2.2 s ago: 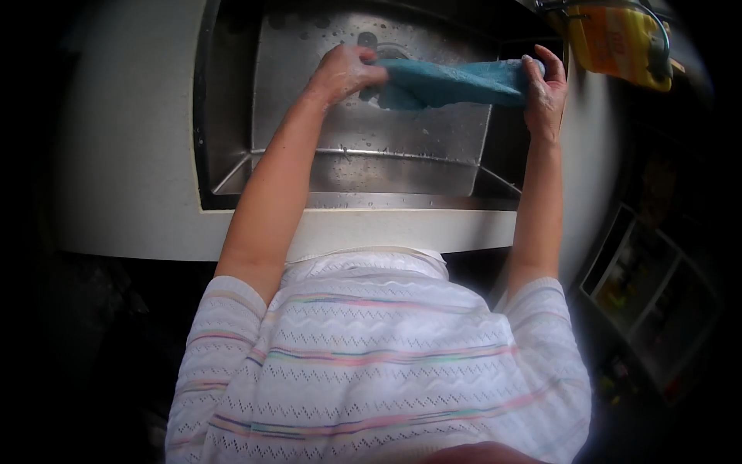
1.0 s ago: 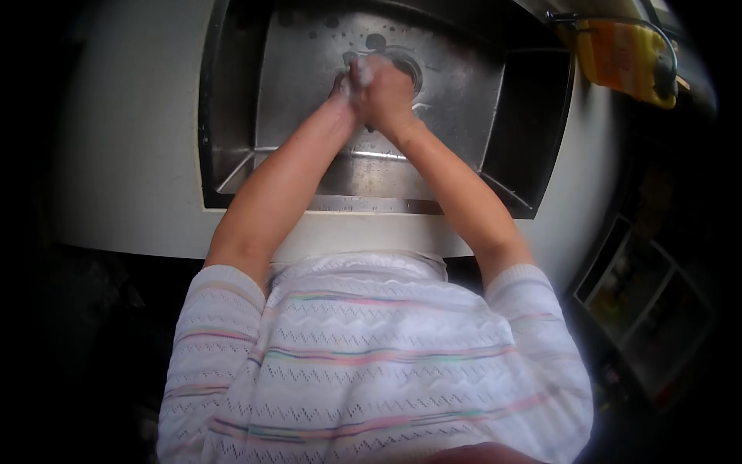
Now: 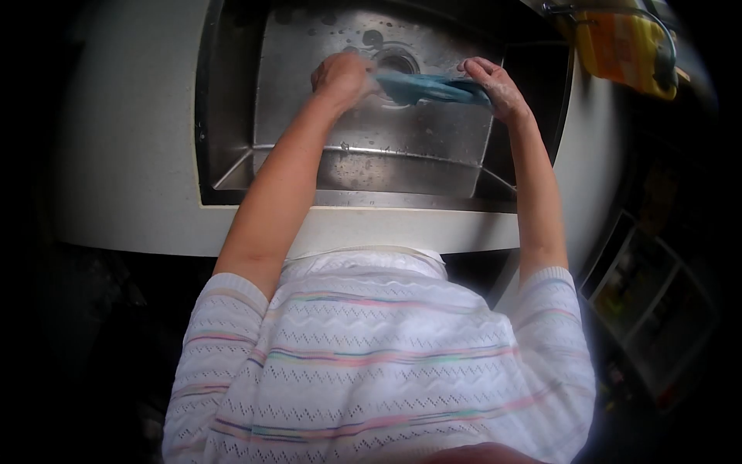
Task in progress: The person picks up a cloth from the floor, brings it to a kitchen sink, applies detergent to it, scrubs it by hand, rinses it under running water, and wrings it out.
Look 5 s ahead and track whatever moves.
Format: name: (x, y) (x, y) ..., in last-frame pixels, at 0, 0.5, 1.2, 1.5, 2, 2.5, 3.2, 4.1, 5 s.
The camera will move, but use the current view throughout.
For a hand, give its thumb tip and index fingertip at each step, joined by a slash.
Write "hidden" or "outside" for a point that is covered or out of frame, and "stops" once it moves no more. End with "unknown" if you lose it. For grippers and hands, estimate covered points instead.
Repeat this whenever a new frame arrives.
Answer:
teal cloth: (429, 88) (393, 66) (386, 76) (380, 67) (403, 66) (381, 71) (390, 80) (378, 67) (372, 74)
left hand: (376, 89)/(366, 77) (366, 48)/(373, 46) (376, 53)/(388, 55) (370, 52)/(382, 53) (370, 43)/(371, 41) (377, 52)/(390, 50) (380, 54)/(393, 58) (377, 50)/(387, 51) (386, 60)/(395, 67)
right hand: (466, 63)/(460, 70) (420, 68)/(405, 57) (382, 47)/(390, 51) (375, 59)/(383, 65) (436, 68)/(424, 64) (379, 57)/(385, 54) (393, 51)/(401, 55) (368, 51)/(383, 53) (371, 69)/(384, 68)

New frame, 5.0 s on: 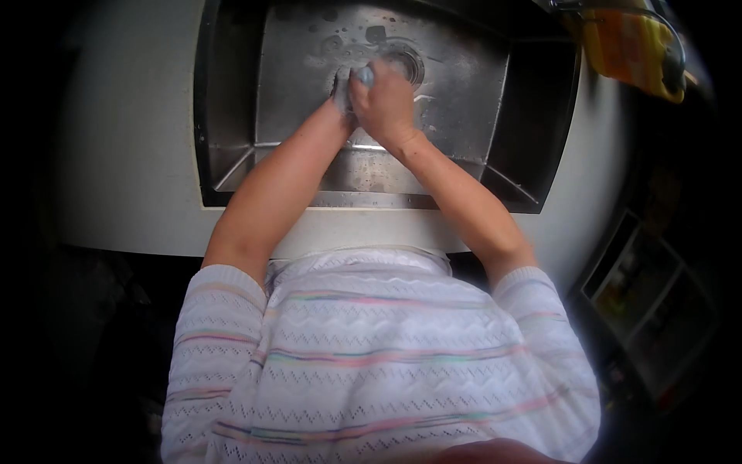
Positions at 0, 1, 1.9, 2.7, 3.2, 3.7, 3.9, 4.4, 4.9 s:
teal cloth: (363, 78) (387, 61) (368, 76) (430, 71) (437, 64) (383, 94) (382, 96) (396, 100) (404, 58)
left hand: (377, 62)/(386, 69) (367, 50)/(379, 48) (371, 58)/(389, 65) (360, 66)/(360, 55) (286, 20)/(296, 15) (301, 32)/(311, 29) (300, 28)/(302, 19) (343, 70)/(344, 55) (325, 32)/(337, 23)
right hand: (360, 73)/(374, 71) (402, 56)/(391, 36) (364, 69)/(377, 71) (502, 73)/(491, 84) (553, 75)/(538, 74) (469, 86)/(443, 84) (461, 88)/(455, 89) (446, 135)/(441, 113) (488, 48)/(481, 42)

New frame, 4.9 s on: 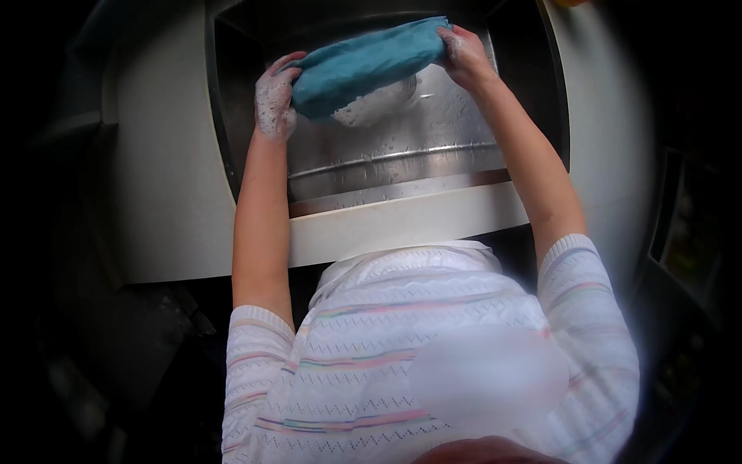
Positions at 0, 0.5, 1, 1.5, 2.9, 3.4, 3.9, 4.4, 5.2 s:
teal cloth: (366, 65) (384, 105) (368, 72) (337, 74) (374, 105) (343, 86) (387, 77) (336, 44) (341, 67)
left hand: (295, 68)/(303, 58) (333, 117)/(330, 105) (329, 66)/(327, 57) (333, 58)/(357, 53) (357, 66)/(369, 62) (350, 70)/(366, 65) (371, 66)/(379, 62) (332, 62)/(328, 35) (311, 63)/(331, 49)
right hand: (434, 27)/(430, 25) (416, 91)/(413, 85) (399, 41)/(384, 34) (325, 55)/(339, 64) (352, 60)/(363, 64) (339, 83)/(346, 80) (384, 24)/(395, 38) outside (348, 49)/(348, 46)

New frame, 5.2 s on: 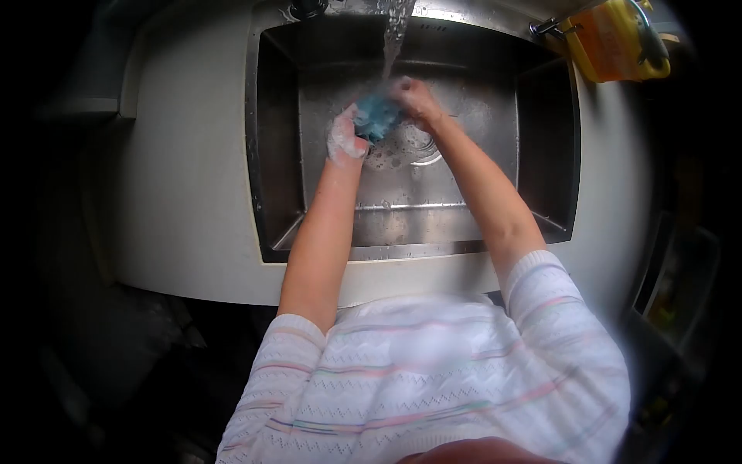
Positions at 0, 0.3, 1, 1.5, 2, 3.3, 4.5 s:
teal cloth: (377, 116) (380, 129) (350, 146) (366, 147) (377, 98) (380, 121) (379, 92)
left hand: (352, 110)/(371, 97) (364, 106)/(378, 100) (345, 118)/(362, 116) (349, 112)/(364, 110) (344, 92)/(377, 105) (348, 113)/(347, 108) (340, 87)/(365, 91)
right hand: (385, 98)/(385, 94) (371, 97)/(381, 96) (348, 148)/(347, 131) (356, 113)/(365, 119) (384, 95)/(388, 90) (395, 101)/(390, 102) (377, 87)/(379, 85)

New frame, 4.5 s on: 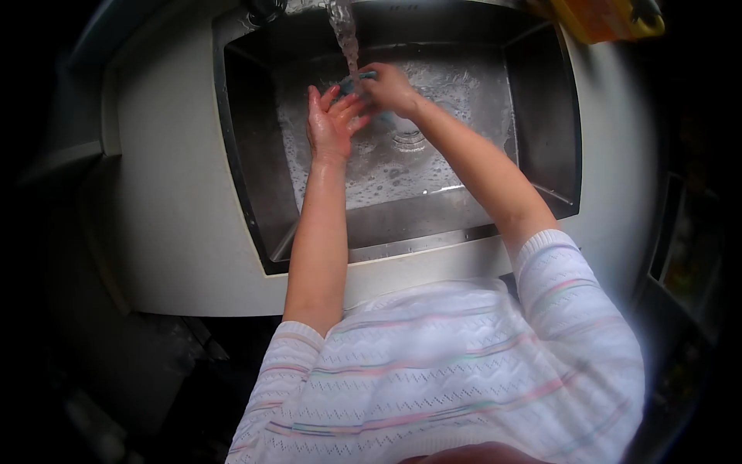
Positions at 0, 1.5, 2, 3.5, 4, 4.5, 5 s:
teal cloth: (357, 85) (339, 128) (356, 125) (365, 119) (350, 99) (358, 106) (366, 113)
left hand: (316, 87)/(343, 86) (326, 112)/(340, 100) (334, 99)/(350, 93) (343, 99)/(358, 89) (333, 98)/(352, 91) (340, 101)/(361, 89) (319, 90)/(323, 91)
right hand: (354, 80)/(357, 77) (320, 139)/(328, 127) (344, 91)/(349, 91) (349, 79)/(355, 85) (355, 75)/(361, 72) (343, 99)/(352, 102) (377, 109)/(381, 114)

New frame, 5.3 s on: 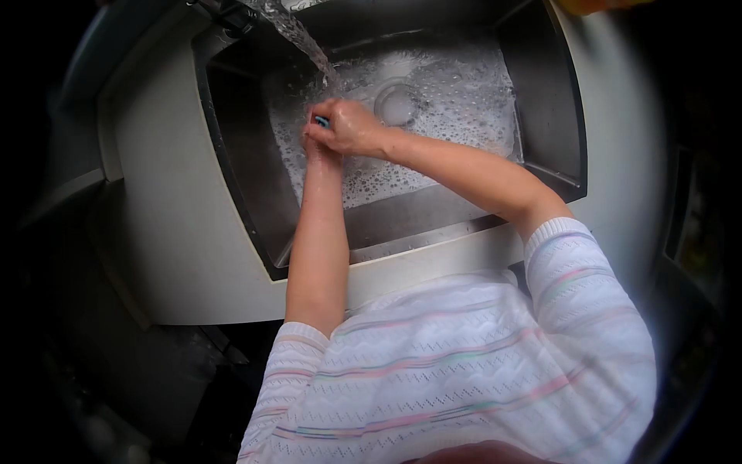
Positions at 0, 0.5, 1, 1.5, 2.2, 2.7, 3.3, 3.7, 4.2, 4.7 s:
teal cloth: (321, 122) (332, 116) (339, 86) (357, 118) (342, 112) (321, 122) (330, 112) (350, 102) (315, 125) (346, 116)
left hand: (307, 111)/(322, 100) (308, 97)/(326, 96) (316, 93)/(348, 100) (332, 98)/(347, 88) (313, 106)/(334, 97) (308, 104)/(337, 90) (318, 107)/(328, 98) (326, 100)/(321, 90) (318, 102)/(334, 90) (320, 82)/(340, 76)
right hand: (306, 132)/(309, 119) (319, 96)/(328, 94) (340, 82)/(343, 81) (338, 90)/(346, 90) (331, 104)/(333, 102) (318, 106)/(330, 108) (311, 116)/(318, 110) (365, 85)/(374, 92) (304, 121)/(320, 119) (321, 75)/(329, 80)

